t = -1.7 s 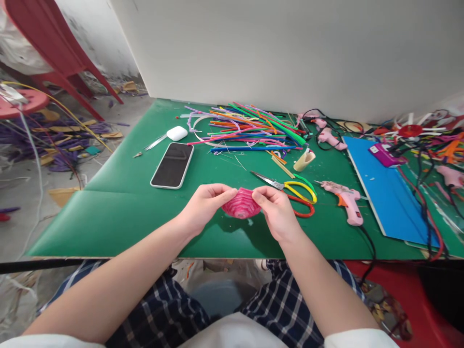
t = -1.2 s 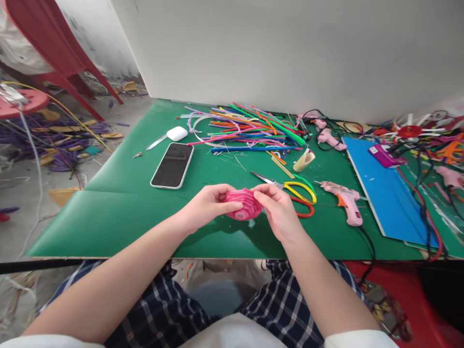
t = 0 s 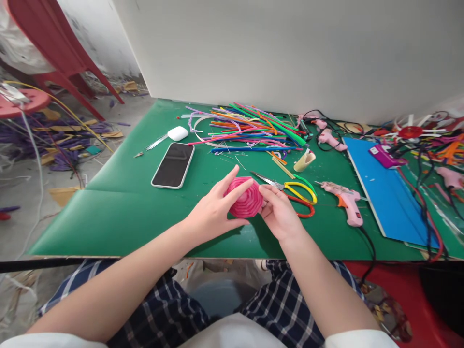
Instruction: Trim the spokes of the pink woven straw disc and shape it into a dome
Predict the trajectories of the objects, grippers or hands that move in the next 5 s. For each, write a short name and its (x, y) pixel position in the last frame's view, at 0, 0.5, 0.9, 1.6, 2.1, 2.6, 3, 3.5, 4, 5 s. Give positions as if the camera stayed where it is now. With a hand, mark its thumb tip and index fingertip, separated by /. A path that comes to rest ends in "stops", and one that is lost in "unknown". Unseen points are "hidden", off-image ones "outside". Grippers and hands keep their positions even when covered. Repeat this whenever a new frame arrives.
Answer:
pink woven straw disc: (244, 197) (239, 195) (239, 211) (241, 203) (243, 203) (243, 202) (243, 202) (241, 207) (242, 200) (242, 200)
left hand: (245, 220)/(252, 182) (233, 188)/(248, 187) (241, 193)/(249, 196) (236, 200)/(242, 187) (229, 202)/(246, 191) (232, 204)/(249, 188) (234, 203)/(246, 187) (236, 201)/(243, 196) (241, 199)/(242, 186) (242, 198)/(244, 194)
right hand: (260, 187)/(260, 188) (276, 183)/(269, 192) (251, 199)/(265, 215) (255, 200)/(243, 193) (257, 204)/(244, 194) (257, 203)/(246, 195) (254, 203)/(245, 196) (250, 200)/(244, 190) (252, 195)/(251, 189) (251, 194)/(248, 198)

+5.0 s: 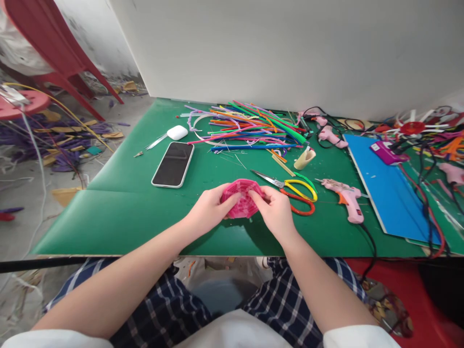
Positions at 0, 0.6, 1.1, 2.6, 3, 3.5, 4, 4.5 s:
left hand: (242, 196)/(244, 192) (241, 196)/(241, 190) (240, 198)/(245, 190) (240, 198)/(247, 191) (236, 201)/(243, 196) (242, 197)/(243, 197) (236, 195)/(237, 198) (235, 195)/(237, 197)
right hand: (251, 192)/(248, 196) (251, 192)/(248, 187) (251, 193)/(246, 192) (251, 194)/(245, 188) (250, 196)/(243, 188) (252, 190)/(249, 185) (243, 195)/(244, 203) (243, 195)/(242, 203)

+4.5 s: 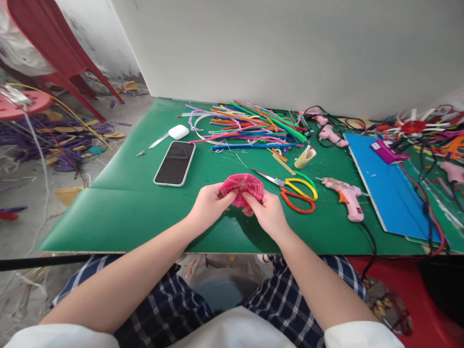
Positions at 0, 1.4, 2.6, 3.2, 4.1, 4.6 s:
pink woven straw disc: (242, 190) (244, 196) (243, 199) (249, 203) (243, 195) (243, 195)
left hand: (236, 193)/(238, 195) (239, 193)/(236, 201) (236, 195)/(244, 192) (233, 199)/(241, 175) (234, 185)/(237, 168) (240, 197)/(242, 172)
right hand: (244, 193)/(243, 201) (249, 192)/(243, 192) (249, 195)/(242, 191) (261, 200)/(250, 181) (264, 185)/(259, 171) (257, 188)/(256, 176)

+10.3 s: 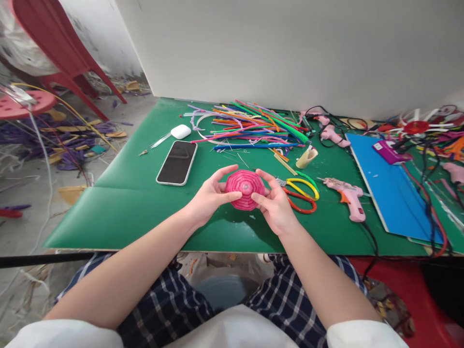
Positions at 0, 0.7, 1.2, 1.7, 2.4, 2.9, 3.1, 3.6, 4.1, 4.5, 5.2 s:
pink woven straw disc: (244, 190) (249, 196) (247, 196) (241, 206) (243, 204) (243, 210) (243, 210) (242, 210) (244, 199) (246, 193) (246, 201)
left hand: (242, 193)/(238, 168) (244, 198)/(243, 169) (241, 193)/(244, 176) (226, 173)/(232, 173) (252, 223)/(251, 178) (239, 216)/(243, 168) (230, 208)/(231, 159) (233, 211)/(237, 167) (244, 196)/(245, 179) (241, 191)/(241, 177) (243, 191)/(246, 181)
right hand: (252, 194)/(258, 172) (259, 192)/(262, 169) (261, 189)/(260, 172) (251, 196)/(248, 186) (261, 188)/(257, 182) (254, 199)/(253, 181) (244, 232)/(240, 184) (240, 229)/(239, 182) (243, 212)/(249, 175) (249, 204)/(266, 164) (251, 210)/(260, 167)

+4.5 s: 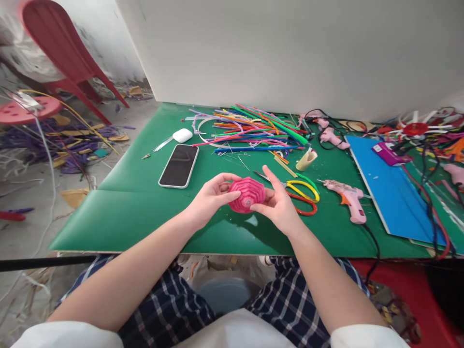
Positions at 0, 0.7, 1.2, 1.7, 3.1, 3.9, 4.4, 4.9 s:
pink woven straw disc: (246, 195) (247, 203) (247, 204) (248, 208) (248, 214) (246, 217) (245, 223) (246, 224)
left hand: (242, 193)/(242, 180) (243, 193)/(246, 183) (238, 188)/(240, 188) (239, 197)/(237, 199) (233, 206)/(232, 208) (230, 209)/(229, 211) (229, 219)/(228, 221) (231, 215)/(229, 220)
right hand: (250, 206)/(266, 167) (251, 212)/(261, 169) (253, 217)/(263, 168) (257, 220)/(266, 169) (256, 225)/(260, 172) (256, 227)/(256, 175) (256, 233)/(250, 179) (257, 231)/(252, 178)

